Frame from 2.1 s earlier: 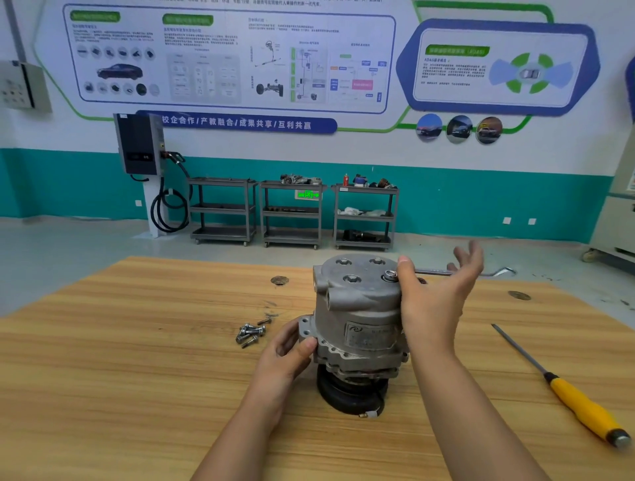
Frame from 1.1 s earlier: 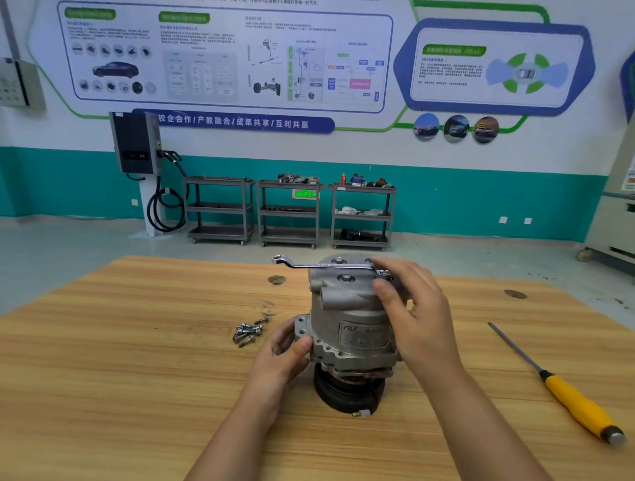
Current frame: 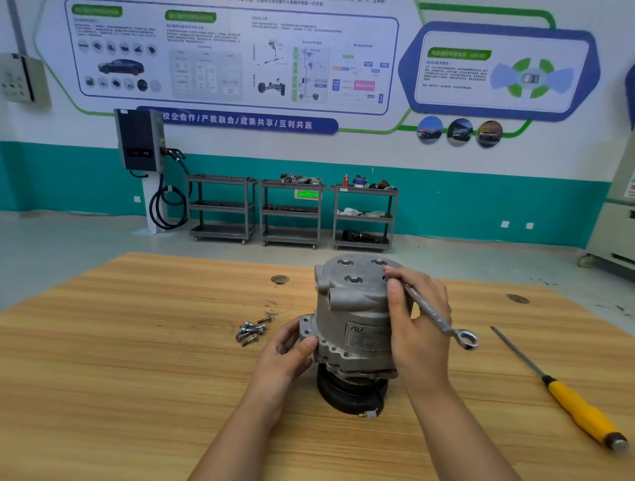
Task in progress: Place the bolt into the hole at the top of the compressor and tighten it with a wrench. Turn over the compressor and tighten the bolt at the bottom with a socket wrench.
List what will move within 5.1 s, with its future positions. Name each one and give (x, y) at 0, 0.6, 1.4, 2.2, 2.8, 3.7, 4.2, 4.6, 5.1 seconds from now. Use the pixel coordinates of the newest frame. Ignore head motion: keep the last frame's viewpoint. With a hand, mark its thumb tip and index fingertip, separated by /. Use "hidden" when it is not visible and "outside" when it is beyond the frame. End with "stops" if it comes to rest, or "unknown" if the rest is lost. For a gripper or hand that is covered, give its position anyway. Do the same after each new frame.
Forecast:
silver offset ring wrench: (430, 311) (333, 278) (401, 254) (441, 268) (444, 270) (480, 299) (481, 365) (471, 375) (474, 382)
left hand: (316, 342)/(308, 317) (317, 341)/(310, 316) (320, 343)/(311, 316) (352, 370)/(316, 315) (355, 369)/(308, 312) (348, 365)/(307, 313) (350, 370)/(305, 315) (351, 372)/(305, 312) (351, 386)/(317, 287)
right hand: (392, 279)/(383, 270) (359, 268)/(371, 272) (391, 258)/(382, 268) (405, 258)/(420, 258) (403, 265)/(424, 265) (463, 306)/(454, 302) (485, 379)/(481, 379) (480, 378)/(483, 375) (370, 386)/(398, 292)

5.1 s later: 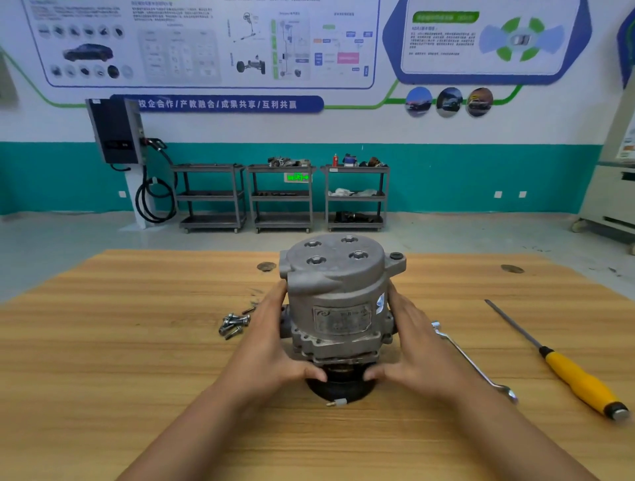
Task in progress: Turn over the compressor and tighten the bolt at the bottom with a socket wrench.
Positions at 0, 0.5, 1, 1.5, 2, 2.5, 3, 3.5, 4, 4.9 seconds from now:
gray metal compressor with black pulley: (337, 316) (343, 307) (343, 318) (343, 326) (344, 344) (345, 343) (348, 342) (371, 349) (345, 320) (340, 299)
left hand: (335, 378)/(296, 273) (333, 344)/(296, 265) (339, 340)/(294, 265) (333, 337)/(321, 303) (330, 329)/(314, 333) (310, 329)/(294, 341) (310, 318)/(286, 342) (318, 295)/(310, 342) (301, 282)/(288, 327) (290, 278)/(296, 306)
right hand: (356, 376)/(383, 273) (354, 339)/(385, 266) (359, 327)/(391, 268) (365, 336)/(371, 296) (364, 323)/(358, 324) (383, 326)/(363, 310) (383, 313)/(368, 301) (395, 293)/(382, 312) (393, 284)/(382, 312) (389, 268)/(373, 290)

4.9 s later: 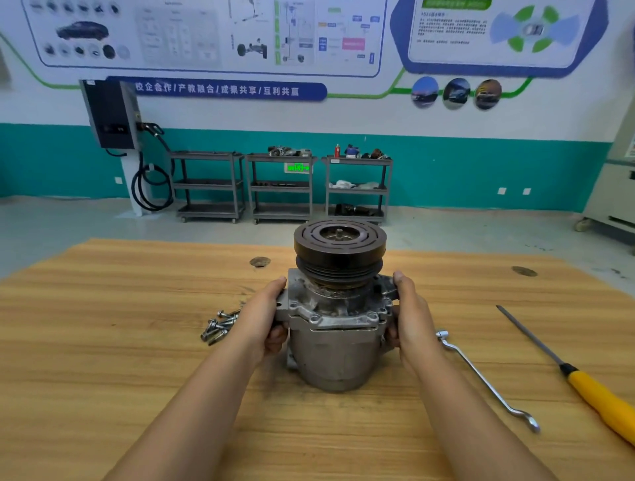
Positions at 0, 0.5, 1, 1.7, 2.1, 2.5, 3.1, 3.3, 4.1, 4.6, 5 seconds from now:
gray metal compressor with black pulley: (338, 305) (338, 303) (339, 303) (340, 300) (343, 306) (342, 306) (352, 308) (344, 308) (345, 305) stops
left hand: (283, 279)/(288, 311) (296, 288)/(297, 266) (293, 288)/(299, 271) (288, 279)/(302, 264) (292, 282)/(303, 269) (293, 287)/(304, 273) (304, 287)/(307, 275) (296, 290)/(305, 276) (296, 287)/(301, 273) (304, 292)/(305, 283) (353, 357)/(295, 261)
right hand: (395, 271)/(377, 295) (390, 292)/(376, 282) (391, 290)/(376, 282) (395, 285)/(379, 273) (398, 291)/(383, 282) (397, 292)/(381, 284) (427, 273)/(405, 264) (398, 284)/(390, 276) (402, 286)/(388, 283) (404, 285)/(389, 287) (411, 287)/(385, 285)

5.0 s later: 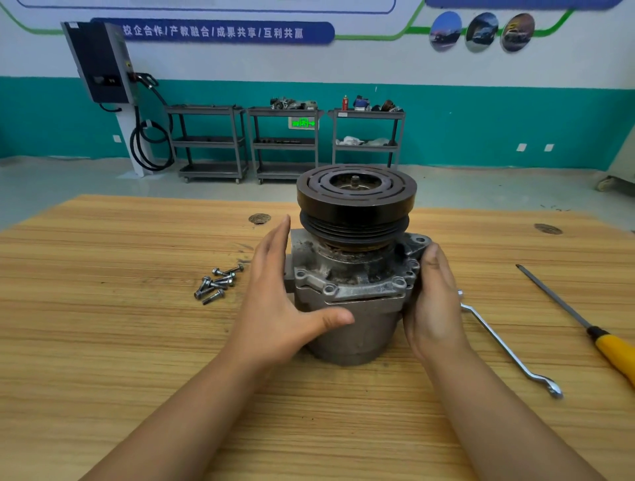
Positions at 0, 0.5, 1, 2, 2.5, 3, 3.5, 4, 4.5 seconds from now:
small silver bolt: (214, 297) (214, 297) (214, 297) (214, 297) (214, 297) (215, 294) (216, 293) (257, 279) (352, 246)
left hand: (357, 319)/(292, 211) (318, 278)/(300, 233) (378, 308)/(286, 231) (354, 298)/(293, 226) (345, 292)/(294, 222) (218, 259)/(215, 265) (227, 291)/(211, 285) (250, 290)/(239, 286) (350, 240)/(343, 223)
right hand: (427, 241)/(396, 240) (438, 246)/(398, 242) (416, 256)/(392, 233) (408, 257)/(395, 234) (394, 258)/(394, 231) stops

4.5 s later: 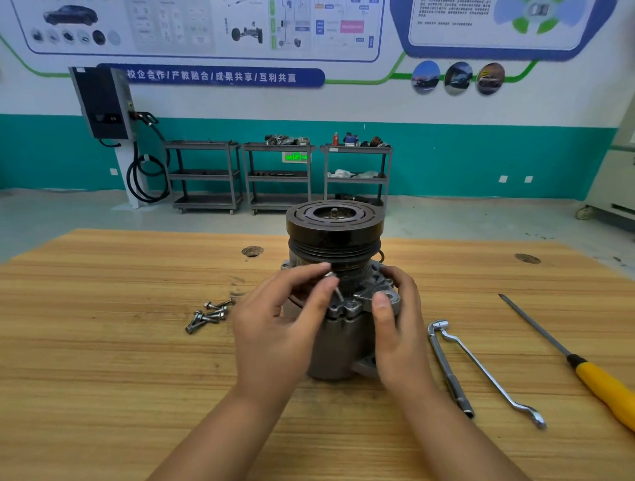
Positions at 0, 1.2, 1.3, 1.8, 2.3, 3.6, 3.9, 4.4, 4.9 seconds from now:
L-shaped socket wrench: (447, 369) (444, 372) (443, 374) (437, 216) (356, 206) (355, 218) (351, 217) (361, 220) (356, 220)
small silver bolt: (334, 285) (351, 300) (351, 299) (350, 298) (349, 301) stops
left hand: (335, 277)/(328, 261) (361, 309)/(351, 272) (364, 309)/(355, 278) (362, 307)/(347, 273) (364, 308)/(343, 269) (372, 192)/(366, 189) (358, 188)/(370, 186) (379, 204)/(372, 211) (373, 207)/(374, 200)
right hand: (376, 294)/(376, 264) (423, 360)/(437, 349) (431, 353)/(436, 348) (435, 211)/(436, 197) (344, 207)/(351, 200) (330, 223)/(337, 208) (351, 218)/(327, 218) (346, 235)/(336, 217) (356, 232)/(337, 225)

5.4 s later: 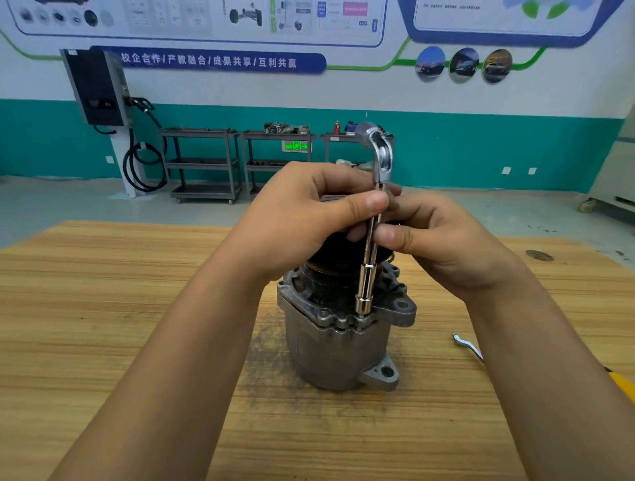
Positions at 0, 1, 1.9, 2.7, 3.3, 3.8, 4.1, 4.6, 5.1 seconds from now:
L-shaped socket wrench: (374, 220) (381, 223) (375, 224) (380, 227) (375, 227) (381, 227) (378, 227) (381, 231) (379, 235)
left hand: (393, 198)/(400, 196) (407, 211)/(397, 199) (391, 207)/(387, 214) (404, 193)/(402, 189) (410, 170)/(394, 157) (398, 164)/(415, 156) (423, 166)/(405, 175) (395, 164)/(421, 152) (425, 159)/(417, 166)
right hand: (373, 226)/(346, 222) (366, 254)/(353, 218) (366, 247)/(353, 236) (368, 241)/(343, 218) (343, 250)/(347, 229) (362, 246)/(348, 227) (344, 249)/(340, 218) (366, 240)/(349, 214) (344, 228)/(335, 187)

